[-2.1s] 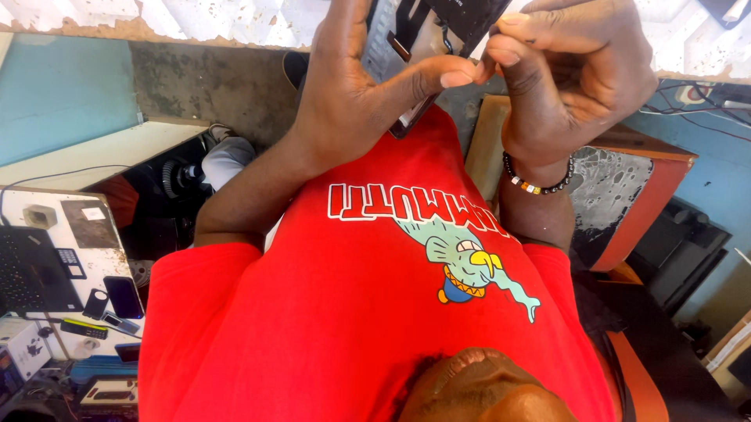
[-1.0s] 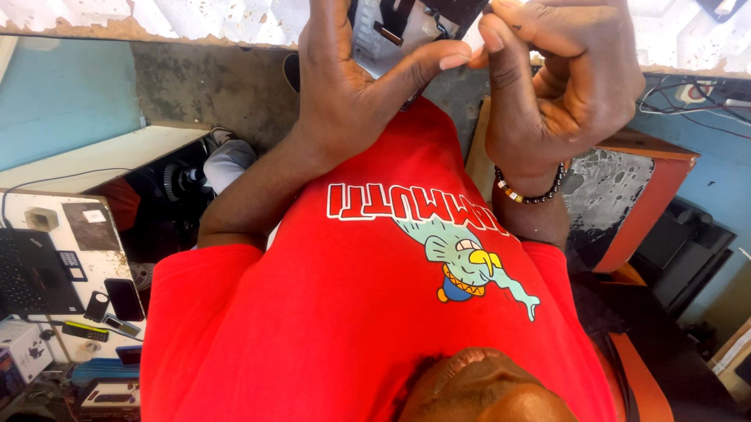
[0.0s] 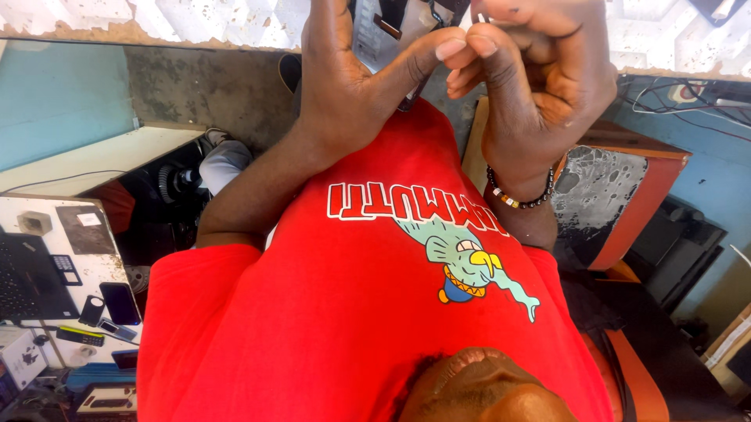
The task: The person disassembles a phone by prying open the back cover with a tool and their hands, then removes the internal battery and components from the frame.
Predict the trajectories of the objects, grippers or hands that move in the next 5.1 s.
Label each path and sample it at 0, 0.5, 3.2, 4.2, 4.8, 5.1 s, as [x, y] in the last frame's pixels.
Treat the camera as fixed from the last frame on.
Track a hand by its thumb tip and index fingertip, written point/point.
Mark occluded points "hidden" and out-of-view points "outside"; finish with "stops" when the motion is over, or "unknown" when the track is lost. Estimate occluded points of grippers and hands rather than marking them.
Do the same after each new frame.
small metal scalpel blade: [482, 19] hidden hidden hidden outside outside
right hand: [495, 25]/[505, 14] [505, 28]/[511, 23] outside outside outside outside

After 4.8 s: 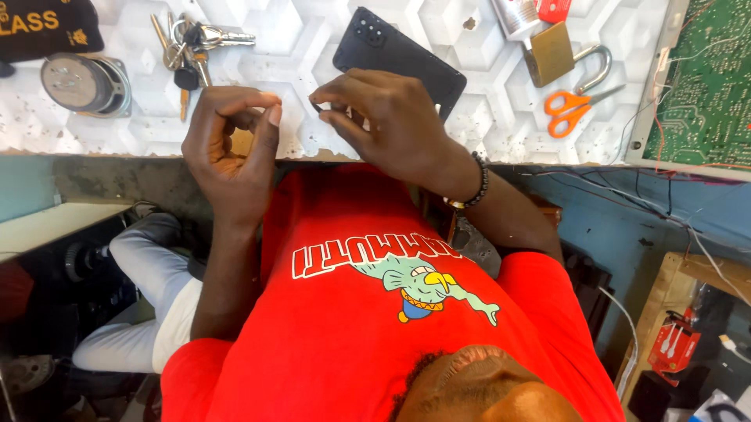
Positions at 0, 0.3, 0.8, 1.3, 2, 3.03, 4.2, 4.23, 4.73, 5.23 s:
small metal scalpel blade: [323, 107] [292, 69] outside stops
left hand: [278, 110]/[270, 107] [268, 91]/[261, 78] [275, 96]/[275, 82] [275, 102]/[275, 84] [276, 100]/[278, 83] [275, 86]/[275, 70] [238, 111]/[243, 109] [239, 111]/[243, 109] [231, 114]/[232, 115] [215, 104]/[219, 108]
right hand: [322, 113]/[318, 96] [281, 54]/[276, 34] [353, 84]/[341, 59] [369, 116]/[363, 114] [363, 123]/[362, 126] [477, 109]/[469, 102] outside outside unknown

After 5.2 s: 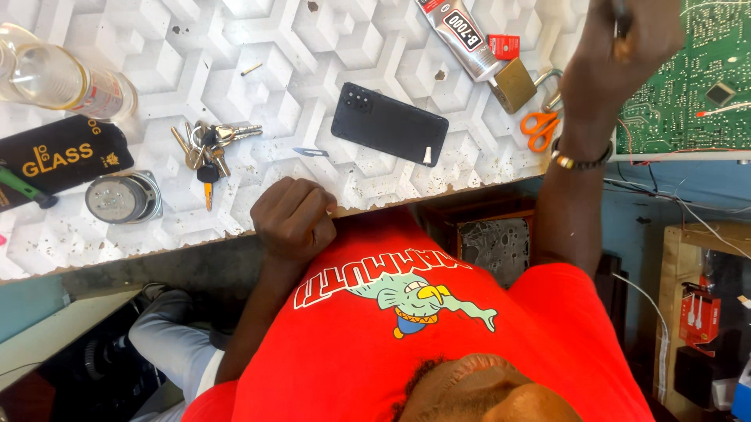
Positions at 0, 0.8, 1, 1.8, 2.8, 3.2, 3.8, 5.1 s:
black smartphone without back cover: hidden [300, 156] [199, 201] [181, 206] [153, 222] [150, 220] [150, 211] [169, 207]
left hand: [314, 202]/[321, 205] [279, 211]/[310, 165] [194, 204]/[213, 149] [165, 194]/[184, 208] [162, 219]/[174, 217] [163, 225]/[172, 216] [215, 210]/[131, 192] [180, 206]/[163, 194]

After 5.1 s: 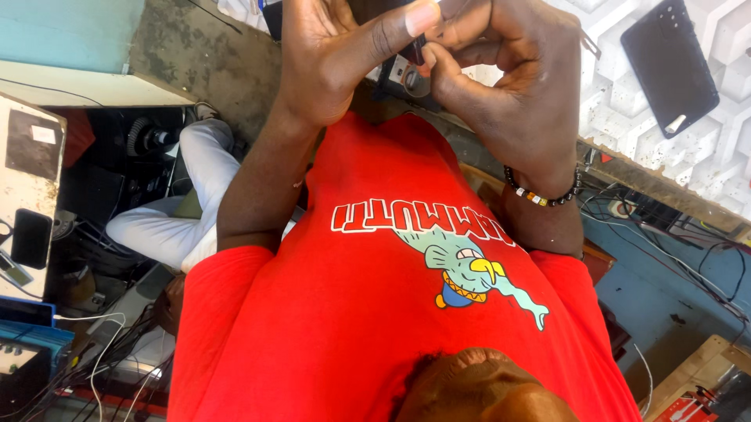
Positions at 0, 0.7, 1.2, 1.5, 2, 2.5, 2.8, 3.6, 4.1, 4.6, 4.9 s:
black smartphone without back cover: [393, 12] [394, 11] [408, 19] [402, 2] outside [422, 1] [420, 2] [421, 47] [392, 40] [383, 60] [386, 68]
left hand: [418, 20]/outside [414, 21]/[407, 16] [396, 22]/[402, 1] [418, 33]/outside [448, 75]/outside [436, 75]/outside [430, 80]/outside [424, 83]/outside [438, 88]/outside [431, 103]/[372, 26] [425, 92]/[377, 33]
right hand: [428, 52]/[438, 49] [437, 52]/[447, 40] [448, 46]/[454, 42] [460, 29]/[467, 27] [494, 12]/outside [515, 35]/outside [508, 33]/outside [517, 79]/[513, 52] [440, 89]/[452, 81] [427, 100]/[432, 93] [431, 101]/[440, 96]

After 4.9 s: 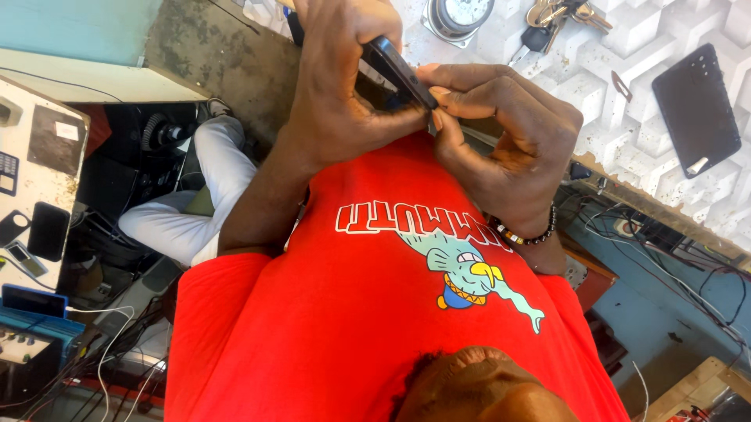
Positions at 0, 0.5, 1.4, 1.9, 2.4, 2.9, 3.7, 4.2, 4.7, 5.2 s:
black smartphone without back cover: [397, 75] [416, 86] [423, 60] [405, 44] [402, 46] [418, 60] [449, 74] [505, 38] outside [454, 4]
left hand: [431, 100]/[390, 41] [421, 96]/[401, 57] [411, 79]/[416, 36] [449, 96]/[387, 7] [451, 78]/[388, 11] [456, 91]/[409, 17] [448, 107]/outside [478, 89]/outside outside [452, 53]/outside
right hand: [439, 109]/[448, 105] [452, 104]/[451, 96] [455, 87]/[455, 78] [454, 70]/[465, 55] [481, 49]/[488, 38] [455, 77]/[465, 56] [472, 56]/[492, 19] [579, 42]/[550, 27] [516, 104]/[526, 55] [506, 122]/[513, 72]

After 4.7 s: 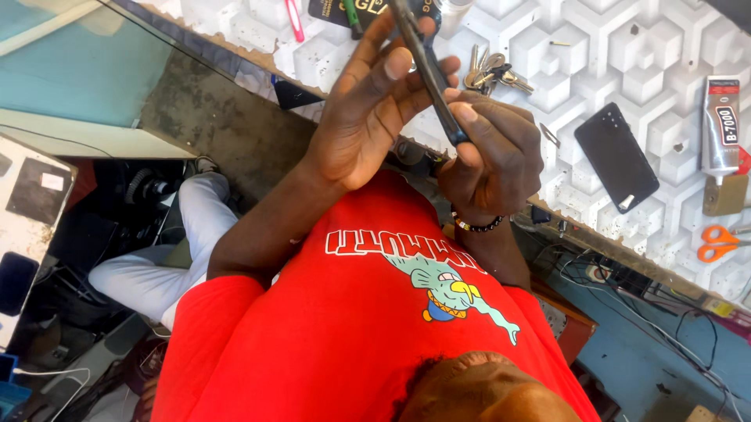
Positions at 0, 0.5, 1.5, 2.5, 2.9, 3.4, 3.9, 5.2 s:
black smartphone without back cover: [425, 64] [411, 70] [402, 62] [409, 58] [409, 61] [406, 64] [410, 60] [396, 64]
left hand: [390, 64]/[395, 2] [412, 105]/[417, 31] [431, 114]/[389, 23] [426, 99]/[386, 22] [431, 101]/[399, 42] [423, 101]/[393, 45] [426, 106]/[387, 35] [424, 104]/[385, 36]
right hand: [461, 140]/[466, 106] [456, 154]/[458, 118] [444, 113]/[458, 83] [441, 63]/[447, 48] [443, 56]/[451, 52] [443, 56]/[451, 45] [452, 56]/[470, 42] [408, 89]/[434, 48]

